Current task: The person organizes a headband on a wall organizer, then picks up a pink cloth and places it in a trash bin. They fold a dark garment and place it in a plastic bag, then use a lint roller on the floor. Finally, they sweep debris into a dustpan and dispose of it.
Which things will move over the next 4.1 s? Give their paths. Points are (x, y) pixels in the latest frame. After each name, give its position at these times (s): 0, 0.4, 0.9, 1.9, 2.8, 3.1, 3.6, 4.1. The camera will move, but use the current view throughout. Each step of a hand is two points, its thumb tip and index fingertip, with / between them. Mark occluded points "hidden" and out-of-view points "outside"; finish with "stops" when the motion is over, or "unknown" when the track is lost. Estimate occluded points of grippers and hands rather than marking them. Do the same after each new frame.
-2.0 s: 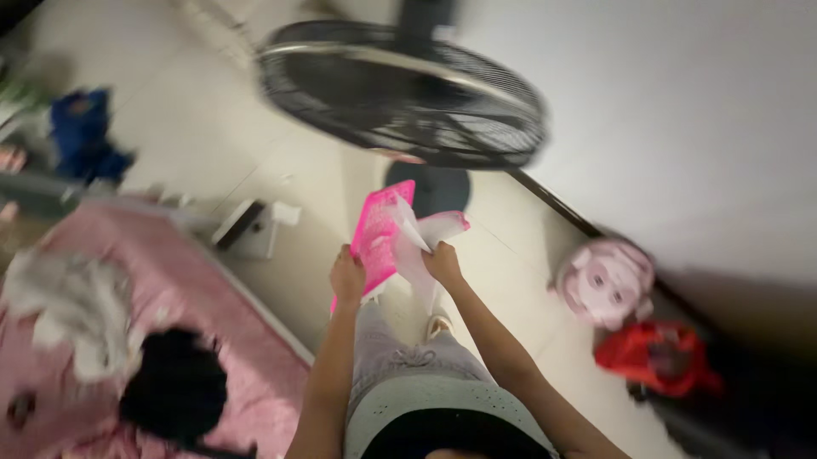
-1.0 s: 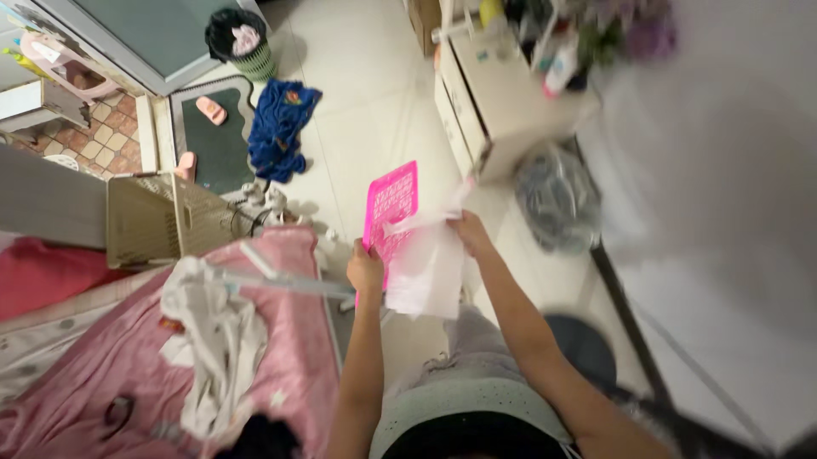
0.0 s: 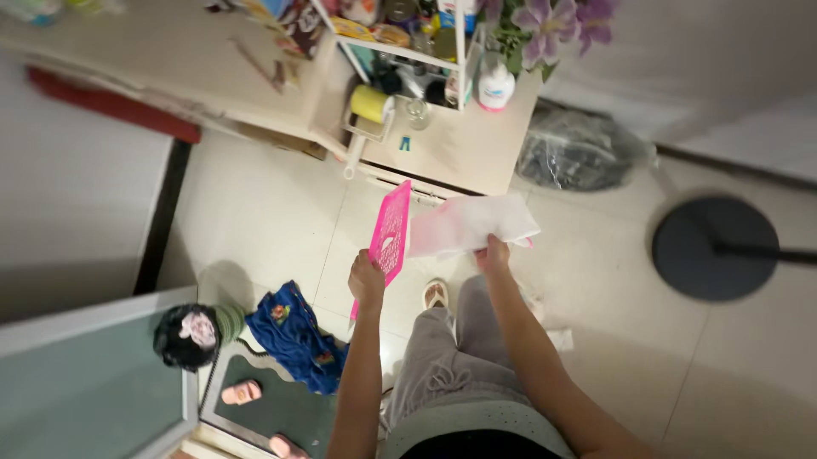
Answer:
pink plastic lattice lid: (389, 237) (380, 224) (372, 215) (415, 221) (400, 218) (400, 219) (398, 219) (402, 233)
thin white cloth with pink edge: (472, 224) (451, 194) (480, 149) (533, 185) (473, 164) (477, 161) (474, 154) (471, 153)
left hand: (374, 263)/(368, 255) (360, 241)/(356, 235) (362, 234)/(360, 224) (399, 226)/(400, 222) (386, 225)/(386, 219) (386, 226)/(386, 220) (385, 224)/(386, 219) (389, 227)/(393, 226)
right hand: (488, 231)/(497, 217) (472, 202)/(474, 192) (454, 166)/(472, 138) (524, 207)/(528, 201) (483, 188)/(487, 187) (487, 186)/(489, 184) (478, 185)/(476, 189) (442, 230)/(443, 216)

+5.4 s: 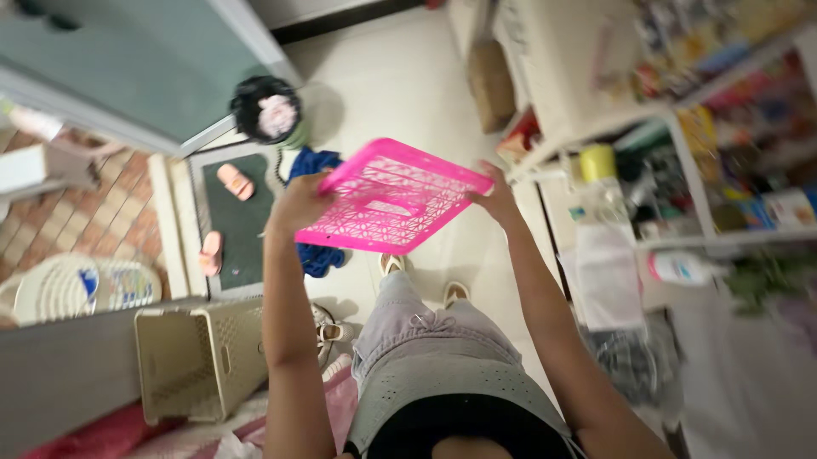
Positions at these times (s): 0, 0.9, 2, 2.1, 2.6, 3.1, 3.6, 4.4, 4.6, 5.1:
pink plastic lattice lid: (393, 199) (234, 110) (186, 67) (176, 56) (225, 62) (254, 66) (252, 82) (254, 82) stops
left hand: (331, 196)/(336, 185) (153, 147)/(133, 135) (166, 132)/(160, 137) (165, 125)/(147, 133) (238, 102)/(214, 112) (279, 98)/(263, 111) (291, 103)/(276, 117) stops
right hand: (466, 196)/(481, 163) (315, 91)/(309, 91) (250, 42)/(247, 41) (235, 24)/(233, 23) (256, 51)/(257, 49) (276, 58)/(271, 56) (283, 69)/(278, 65) (277, 61)/(268, 53) (279, 62)/(272, 54) (270, 61)/(271, 60)

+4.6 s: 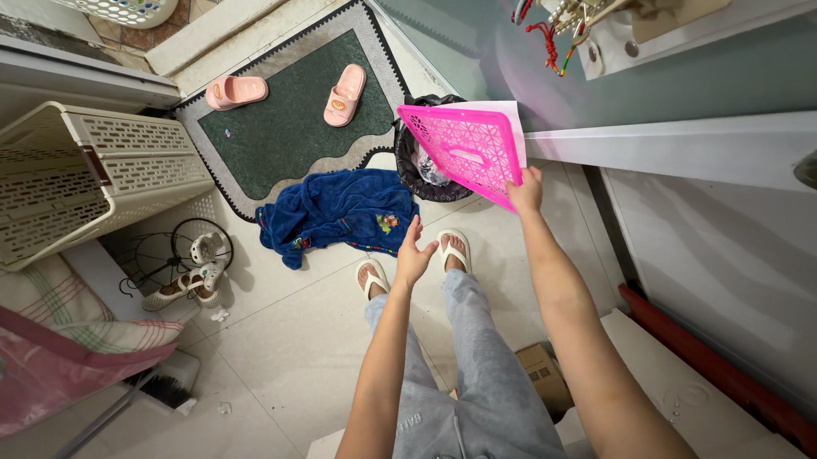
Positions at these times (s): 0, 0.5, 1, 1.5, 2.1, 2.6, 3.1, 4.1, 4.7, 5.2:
pink plastic lattice lid: (467, 152) (470, 152) (508, 218) (606, 304) (629, 325) (641, 327) (633, 306) stops
left hand: (437, 244)/(415, 215) (439, 238)/(416, 211) (477, 278)/(469, 239) (581, 320)/(597, 287) (642, 323)/(667, 310) (640, 313)/(662, 306) (633, 303)/(657, 295) (648, 358)/(690, 351) outside outside
right hand: (504, 180)/(515, 165) (506, 161)/(509, 157) (530, 274)/(535, 267) (618, 337)/(647, 348) (634, 334)/(649, 361) (645, 327)/(662, 353) (662, 314)/(655, 328) (634, 358)/(618, 367) outside outside

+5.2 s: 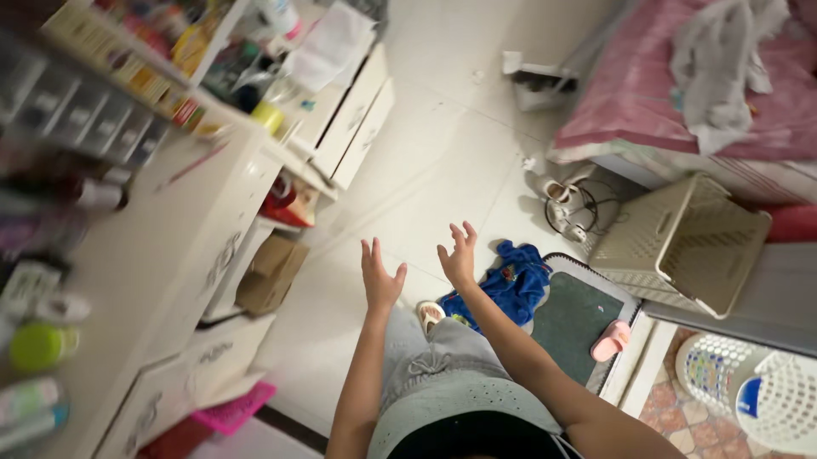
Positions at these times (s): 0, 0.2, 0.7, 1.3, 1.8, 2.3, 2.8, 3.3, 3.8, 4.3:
white long-handled broom: (568, 66) (568, 66) (568, 66) outside outside outside outside outside outside outside
white long-handled dustpan: (541, 89) (541, 89) (541, 89) (541, 89) (542, 87) (537, 80) (456, 34) (421, 27) (412, 25) (415, 10)
left hand: (405, 265)/(374, 239) (433, 213)/(407, 180) (554, 73)/(552, 34) outside (621, 5)/(625, 13) (574, 1)/(559, 11) outside outside outside outside
right hand: (440, 248)/(452, 225) (467, 203)/(481, 184) (591, 69)/(589, 71) outside outside (622, 33)/(621, 37) (527, 10)/(524, 14) outside outside outside

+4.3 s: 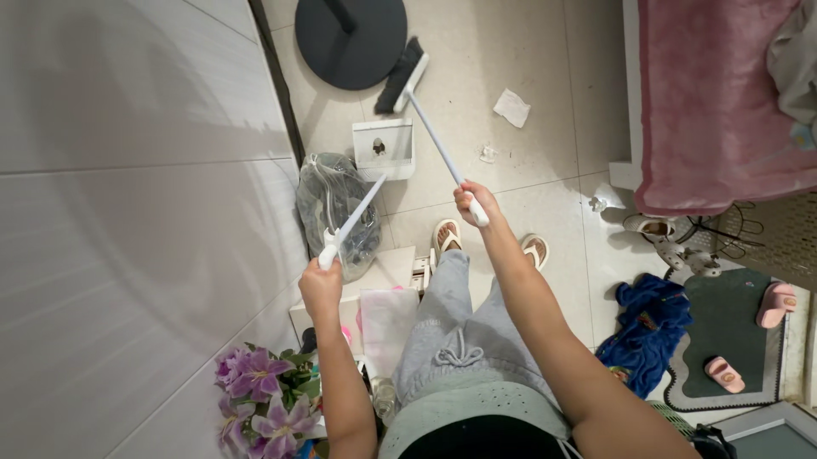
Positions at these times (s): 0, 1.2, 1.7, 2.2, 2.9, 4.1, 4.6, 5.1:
white long-handled broom: (434, 138) (506, 236) (528, 307) (562, 314) (647, 324) (641, 354) (630, 380) (575, 316)
white long-handled dustpan: (383, 150) (383, 78) (418, 113) (438, 105) (504, 89) (575, 135) (587, 128) (585, 95)
left hand: (334, 257)/(327, 263) (362, 266)/(353, 273) (399, 299)/(391, 304) (418, 294)/(408, 298) (463, 254)/(452, 256) (534, 203)/(520, 200) (551, 219)/(537, 216) (529, 124)/(515, 122)
right hand: (457, 176)/(456, 183) (518, 329)/(519, 304) (553, 365)/(549, 345) (577, 403)/(575, 377) (581, 373)/(593, 356) (551, 363)/(567, 357) (531, 428)/(543, 423) (482, 313)/(491, 300)

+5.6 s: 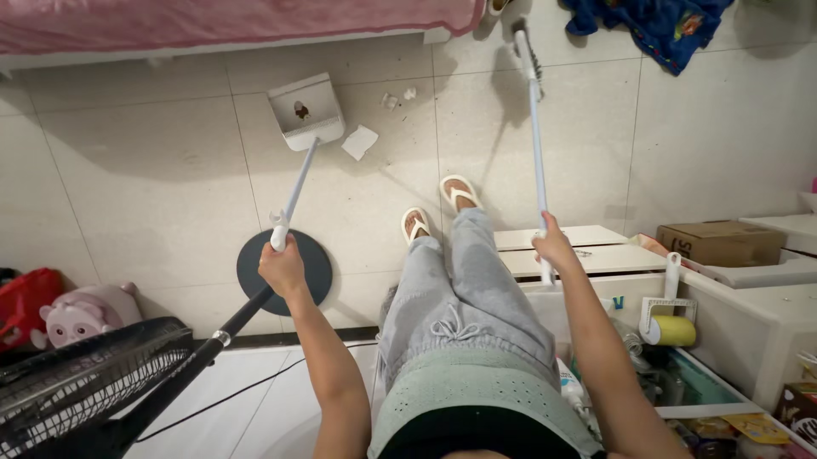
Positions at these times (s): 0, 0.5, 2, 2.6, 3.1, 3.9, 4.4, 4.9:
white long-handled broom: (537, 143) (441, 136) (426, 166) (380, 242) (476, 202) (484, 195) (409, 226) (420, 237)
white long-handled dustpan: (306, 113) (288, 161) (301, 225) (296, 227) (293, 226) (287, 230) stops
flat white tissue piece: (360, 142) (360, 142) (301, 228) (305, 228) (296, 230) (288, 233) stops
left hand: (289, 233)/(285, 248) (281, 271)/(278, 291) (269, 295)/(256, 307) (252, 294)/(236, 301) (258, 298)/(243, 301) stops
right hand: (536, 241)/(545, 211) (485, 220)/(484, 192) (523, 254)/(520, 232) (453, 313)/(446, 285) (502, 289)/(509, 261) (499, 287)/(508, 260) (483, 313)/(479, 283) (452, 301)/(454, 275)

